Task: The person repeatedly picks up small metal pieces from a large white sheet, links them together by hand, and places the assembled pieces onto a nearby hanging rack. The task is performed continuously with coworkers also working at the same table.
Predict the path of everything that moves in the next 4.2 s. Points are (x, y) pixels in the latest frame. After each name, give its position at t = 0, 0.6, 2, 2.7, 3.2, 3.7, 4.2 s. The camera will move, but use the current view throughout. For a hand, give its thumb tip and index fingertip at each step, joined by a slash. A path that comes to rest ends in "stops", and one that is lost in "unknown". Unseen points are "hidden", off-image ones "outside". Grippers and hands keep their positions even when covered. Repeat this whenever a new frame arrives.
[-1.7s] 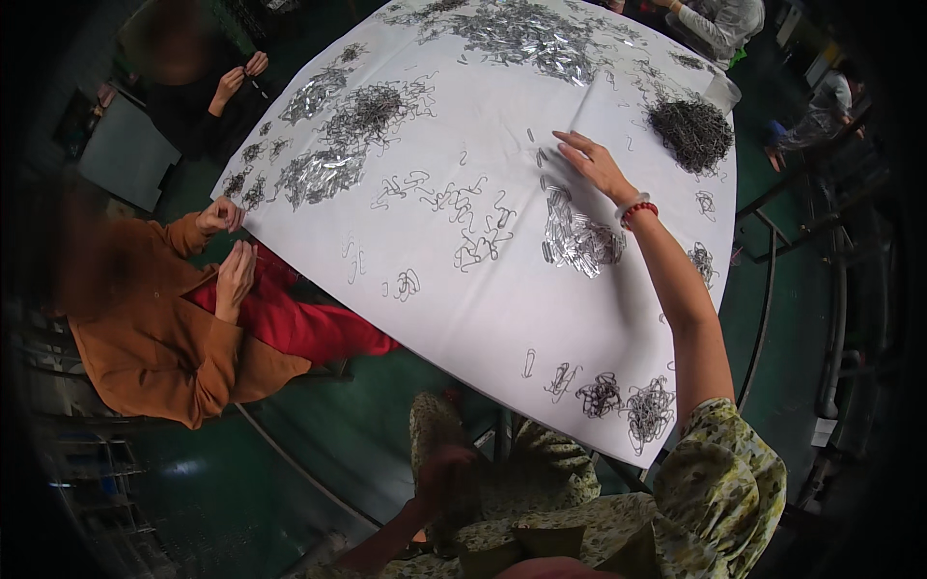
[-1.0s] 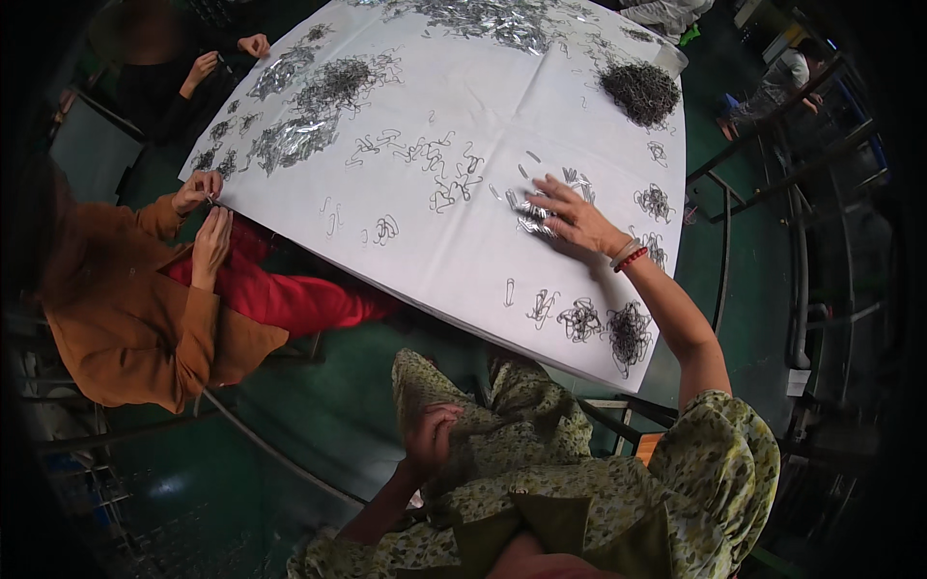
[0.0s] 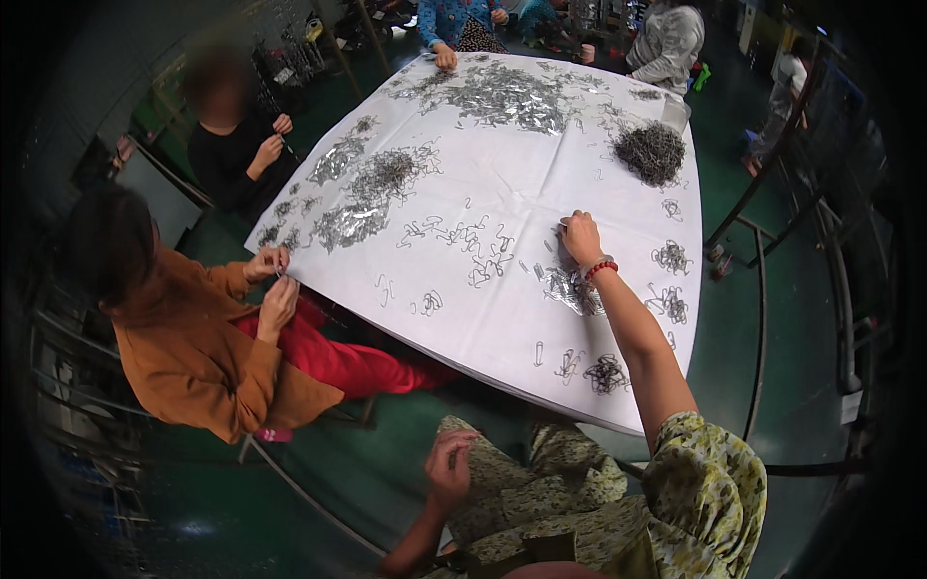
chain of linked metal hooks and plates: hidden (480, 406) (514, 423) (510, 415) (513, 403) (500, 405) (476, 408)
wire S-hook: hidden hidden hidden (478, 343) (511, 400) hidden hidden
left hand: (465, 444)/(462, 444) (476, 409)/(473, 406) (473, 355)/(474, 340) (479, 353)/(479, 348) (508, 409)/(505, 403) (493, 408)/(490, 406) (469, 412)/(465, 408)
right hand: (561, 230)/(558, 227) (526, 357)/(522, 347) (515, 421)/(512, 413) (516, 417)/(511, 405) (522, 412)/(518, 397) (598, 303)/(594, 295) (595, 310)/(591, 308)

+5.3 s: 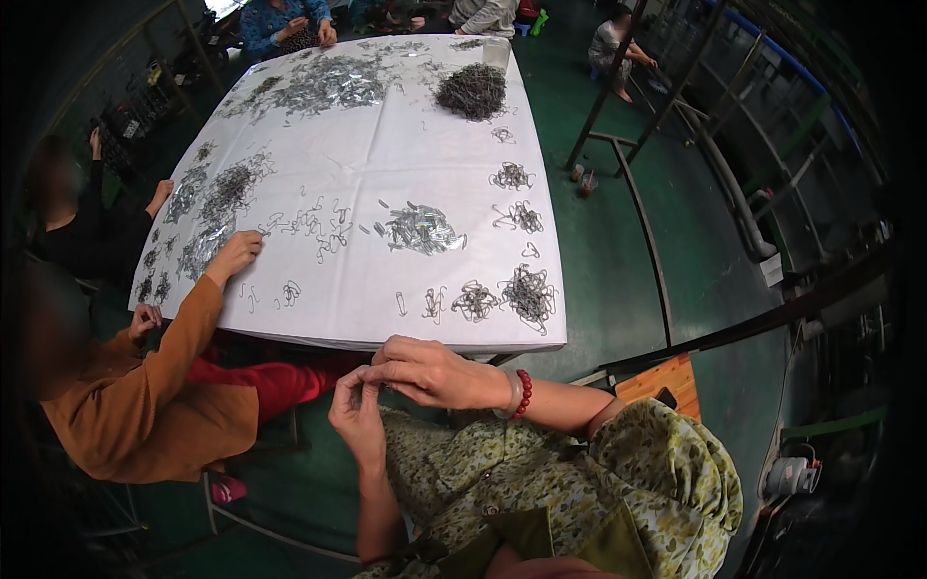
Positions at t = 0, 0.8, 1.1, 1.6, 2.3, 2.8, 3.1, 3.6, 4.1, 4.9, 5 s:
chain of linked metal hooks and plates: (366, 378) (392, 380) (384, 376) (388, 374) (393, 365) (385, 358) (378, 353) (377, 357) (385, 360) (393, 383) (395, 382)
left hand: (372, 378)/(367, 372) (387, 389)/(384, 383) (328, 324)/(325, 320) (318, 257)/(314, 260) (363, 350)/(360, 341) (383, 364)/(379, 360) (371, 358)/(368, 353) (370, 359)/(366, 356) (379, 361)/(374, 357) (318, 301)/(318, 292) (314, 274)/(314, 266)
right hand: (388, 386)/(363, 373) (390, 373)/(372, 358) (392, 374)/(383, 365) (395, 373)/(387, 362) (400, 365)/(391, 357) (400, 360)/(388, 353) (410, 332)/(399, 317) (461, 244)/(461, 245) (398, 353)/(390, 346) (405, 378)/(392, 373) (406, 379)/(394, 379)

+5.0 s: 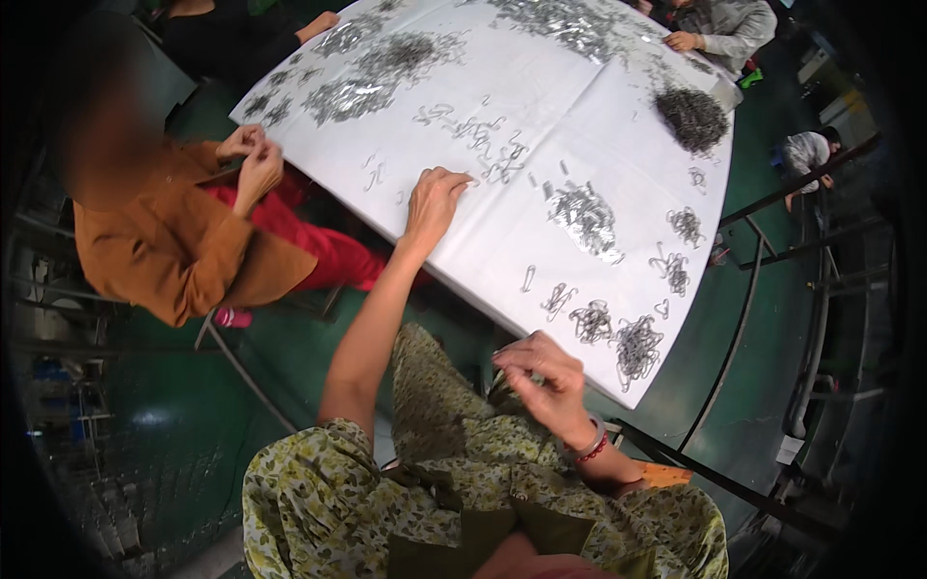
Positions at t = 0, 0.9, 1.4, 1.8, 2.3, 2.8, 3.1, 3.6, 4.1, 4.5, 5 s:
chain of linked metal hooks and plates: (497, 362) (509, 342) (510, 341) (496, 325) (487, 331) (490, 341) (493, 344) (502, 362) (501, 358) (506, 345) (523, 346)
wire S-hook: hidden hidden hidden hidden hidden hidden hidden hidden hidden (496, 208) (524, 341)
small flat metal plate: hidden hidden hidden hidden (567, 269) (511, 339) (498, 341) hidden hidden hidden hidden
left hand: (460, 191)/(464, 183) (502, 341)/(498, 330) (499, 340)/(496, 334) (485, 326)/(482, 322) (479, 331)/(476, 327) (482, 337)/(481, 332) (485, 337)/(484, 332) (468, 286)/(470, 271) (486, 197)/(479, 196) (494, 217)/(491, 216) (517, 354)/(518, 346)
right hand: (508, 365)/(499, 360) (517, 346)/(518, 331) (536, 340)/(539, 325) (617, 263)/(608, 251) (568, 273)/(575, 269) (517, 347)/(514, 330) (502, 350)/(501, 341) (504, 361)/(507, 354) (509, 361)/(506, 349) (515, 348)/(513, 331) (528, 350)/(529, 336)

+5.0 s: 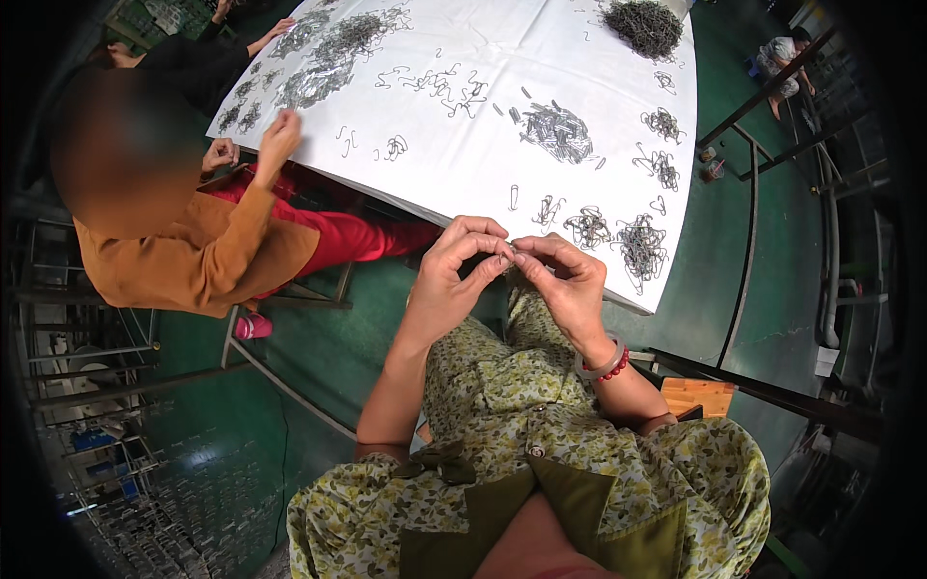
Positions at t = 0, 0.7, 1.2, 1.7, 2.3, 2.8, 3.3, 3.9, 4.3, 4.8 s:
chain of linked metal hooks and plates: (511, 255) (502, 251) (486, 264) (496, 281) (495, 279) (492, 283) (495, 269) (504, 265) (493, 266) (497, 279)
left hand: (506, 262)/(506, 254) (490, 255)/(491, 250) (475, 264)/(475, 259) (487, 281)/(487, 276) (489, 278)/(490, 274) (484, 281)/(485, 276) (486, 270)/(487, 262) (497, 271)/(495, 262) (443, 159)/(443, 154) (450, 123)/(447, 124)
right hand: (519, 260)/(516, 244) (589, 137)/(591, 130) (604, 132)/(600, 130) (623, 176)/(620, 170) (623, 181)/(620, 178) (606, 165)/(605, 163) (517, 264)/(514, 257) (511, 261)/(509, 255) (501, 271)/(499, 263) (505, 278)/(498, 266)

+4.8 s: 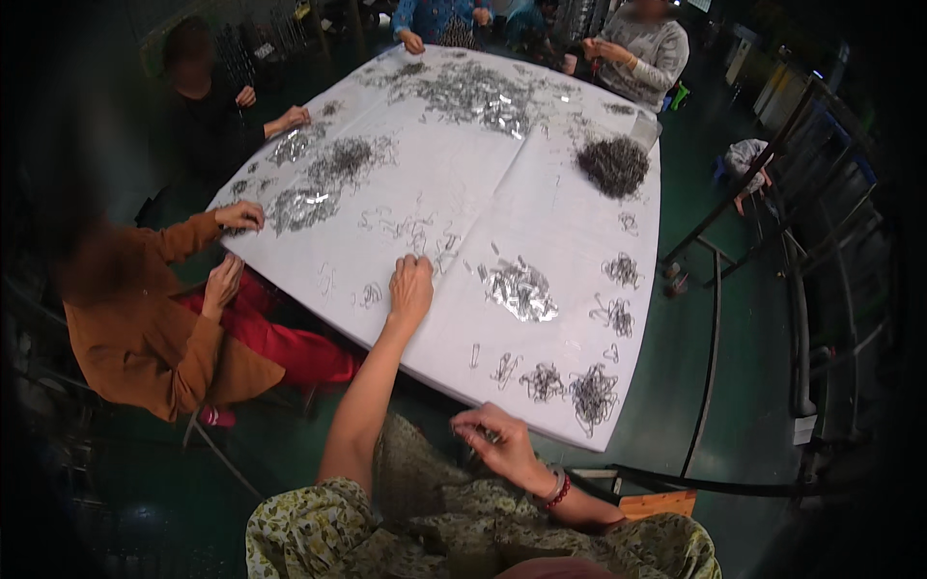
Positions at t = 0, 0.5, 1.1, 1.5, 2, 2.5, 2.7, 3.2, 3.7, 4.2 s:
chain of linked metal hooks and plates: (456, 431) (459, 422) (446, 417) (443, 414) (446, 408) (453, 410) (452, 417) (441, 439) (433, 434) (452, 432)
left hand: (426, 270)/(423, 270) (445, 406)/(450, 398) (440, 414)/(441, 410) (436, 410)/(439, 406) (439, 410)/(439, 405) (447, 410)/(444, 402) (445, 421)/(442, 410) (434, 267)/(427, 276) (435, 263)/(430, 265) (443, 315)/(443, 311)
right hand: (463, 430)/(458, 421) (469, 419)/(468, 406) (514, 383)/(512, 368) (562, 303)/(558, 301) (535, 321)/(535, 319) (459, 416)/(457, 407) (458, 421)/(454, 414) (450, 440)/(442, 422) (444, 438)/(436, 424) (459, 431)/(454, 415)

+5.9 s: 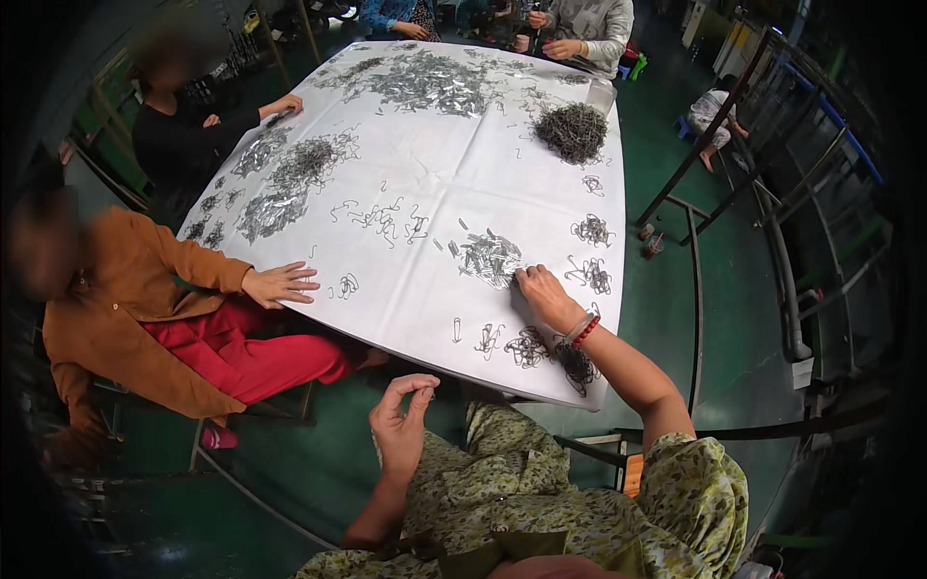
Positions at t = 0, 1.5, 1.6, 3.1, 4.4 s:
chain of linked metal hooks and plates: (435, 388) (461, 381) (459, 379) (441, 383) (425, 377)
left hand: (428, 388)/(426, 384) (450, 385)/(447, 376) (454, 381)/(450, 371) (422, 312)/(424, 308) (418, 378)/(416, 374)
right hand: (535, 293)/(528, 283) (473, 383)/(467, 373) (463, 384)/(458, 375) (449, 384)/(448, 375) (542, 295)/(534, 292)

